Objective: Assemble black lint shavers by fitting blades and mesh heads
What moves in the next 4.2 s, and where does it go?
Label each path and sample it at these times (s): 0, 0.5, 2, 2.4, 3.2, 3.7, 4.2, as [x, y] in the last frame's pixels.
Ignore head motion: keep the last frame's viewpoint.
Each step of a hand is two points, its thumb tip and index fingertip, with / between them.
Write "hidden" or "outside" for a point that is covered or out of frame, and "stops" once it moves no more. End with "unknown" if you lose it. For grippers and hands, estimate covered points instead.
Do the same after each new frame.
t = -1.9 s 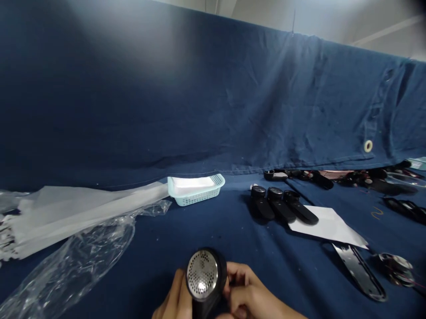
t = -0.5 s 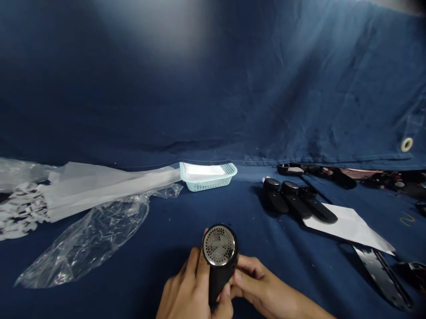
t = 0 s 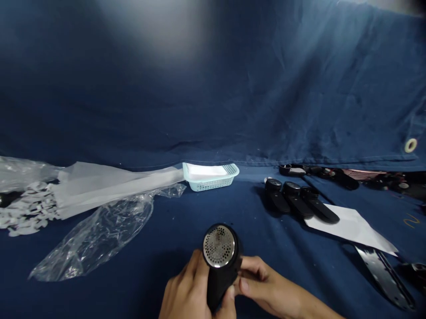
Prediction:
left hand: [216, 288]/[211, 251] [219, 287]/[216, 251] [223, 284]/[221, 252] [226, 281]/[220, 253] [226, 292]/[222, 258] [224, 293]/[220, 255] [225, 289]/[219, 255]
right hand: [241, 292]/[219, 273] [242, 295]/[218, 272] [235, 277]/[224, 283] [234, 282]/[222, 278] [235, 281]/[225, 290] [236, 282]/[226, 288] [236, 281]/[226, 286]

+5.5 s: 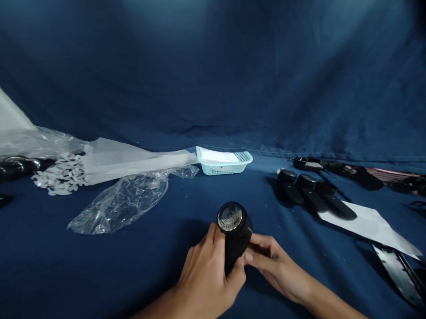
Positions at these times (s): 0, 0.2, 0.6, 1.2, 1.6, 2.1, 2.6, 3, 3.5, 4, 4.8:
black lint shaver with mesh head: [234, 233] [235, 231] [236, 232] [236, 235] [238, 235] [237, 235] [237, 235] [251, 236] [243, 244] [243, 247] [246, 257]
left hand: [236, 257]/[234, 228] [234, 259]/[234, 230] [236, 257]/[232, 231] [235, 258]/[232, 232] [238, 263]/[236, 234] [239, 259]/[233, 233] [242, 257]/[233, 222] [231, 243]/[231, 221] [236, 249]/[226, 216] [237, 253]/[228, 220] [243, 273]/[250, 252]
right hand: [245, 256]/[233, 239] [245, 250]/[233, 243] [247, 253]/[235, 249] [247, 252]/[236, 244] [246, 255]/[237, 244] [245, 258]/[236, 243] [251, 233]/[239, 220] [257, 221]/[234, 238] [254, 256]/[239, 224] [259, 265]/[242, 229] [256, 273]/[245, 235]

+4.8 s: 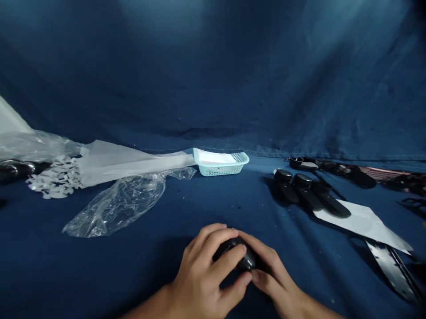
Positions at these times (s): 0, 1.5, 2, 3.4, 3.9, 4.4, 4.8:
black lint shaver with mesh head: [242, 256] [243, 253] [244, 252] [244, 240] [244, 239] [242, 241] [242, 242]
left hand: [239, 273]/[246, 251] [238, 259]/[239, 252] [244, 262]/[245, 256] [234, 249]/[223, 216] [230, 244]/[225, 215] [227, 242]/[226, 216] [234, 254]/[226, 227]
right hand: [252, 272]/[241, 235] [247, 285]/[236, 232] [249, 283]/[238, 232] [252, 255]/[241, 221] [255, 248]/[239, 220] [249, 261]/[241, 220] [255, 265]/[246, 224]

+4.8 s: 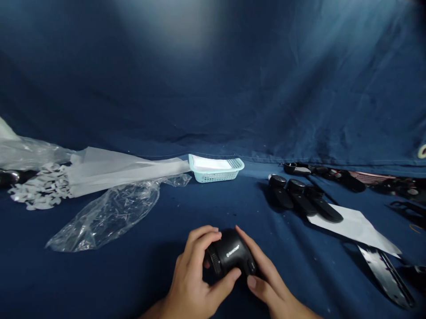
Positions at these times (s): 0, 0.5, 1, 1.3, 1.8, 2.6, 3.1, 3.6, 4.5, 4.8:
black lint shaver with mesh head: [237, 253] [240, 256] [238, 249] [244, 258] [237, 249] [228, 250] [228, 250] stops
left hand: [229, 266]/[221, 238] [234, 273]/[223, 243] [230, 262]/[222, 233] [234, 273]/[229, 243] [225, 250]/[222, 223] [220, 263]/[217, 225] [222, 265]/[218, 225] [223, 264]/[219, 226] [219, 261]/[219, 228] [216, 252]/[219, 228]
right hand: [250, 277]/[241, 233] [253, 276]/[242, 235] [249, 269]/[240, 230] [257, 276]/[243, 235] [249, 262]/[240, 229] [235, 285]/[235, 234] [235, 288]/[235, 234] [234, 289]/[236, 235] [233, 289]/[233, 236] [233, 284]/[232, 235]

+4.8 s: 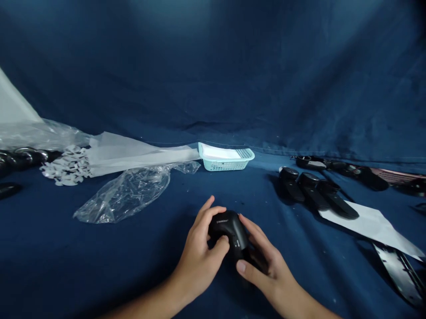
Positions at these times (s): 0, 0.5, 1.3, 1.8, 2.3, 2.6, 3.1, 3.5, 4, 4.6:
black lint shaver with mesh head: [234, 236] [235, 236] [254, 237] [248, 249] [241, 258] [242, 262] [240, 272] [235, 274] [240, 273] [247, 269]
left hand: [223, 234]/[227, 212] [226, 241]/[227, 212] [230, 237]/[228, 208] [233, 244]/[230, 208] [234, 275]/[228, 209] [232, 265]/[226, 216] [221, 280]/[227, 225] [213, 271]/[225, 226] [220, 253]/[227, 220] [235, 260]/[228, 208]
right hand: [239, 263]/[240, 219] [241, 259]/[240, 218] [264, 227]/[241, 219] [262, 253]/[238, 214] [252, 303]/[243, 219] [254, 312]/[244, 221] outside/[246, 233] outside/[240, 233] [249, 298]/[239, 223] [252, 258]/[228, 232]

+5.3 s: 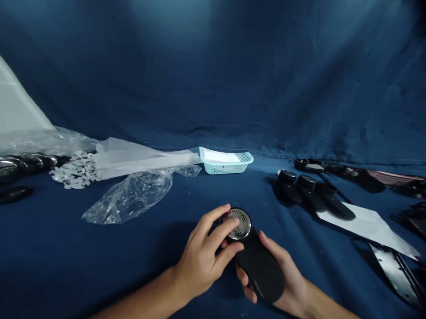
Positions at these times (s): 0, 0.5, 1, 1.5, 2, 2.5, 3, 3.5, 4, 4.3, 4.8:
left hand: [234, 243]/[237, 220] [232, 236]/[238, 219] [232, 234]/[237, 217] [231, 232]/[236, 217] [231, 232]/[236, 217] [232, 232]/[237, 216] [233, 235]/[238, 221] [239, 247]/[236, 213] [235, 244]/[236, 216] [239, 247]/[243, 219] [240, 245]/[242, 221]
right hand: [255, 230]/[229, 251] [248, 232]/[234, 255] [246, 231]/[231, 252] [245, 230]/[229, 250] [245, 230]/[229, 249] [245, 231]/[230, 248] [246, 234]/[234, 256] [251, 241]/[236, 248] [250, 239]/[234, 234] [249, 236]/[230, 237] [248, 234]/[230, 237]

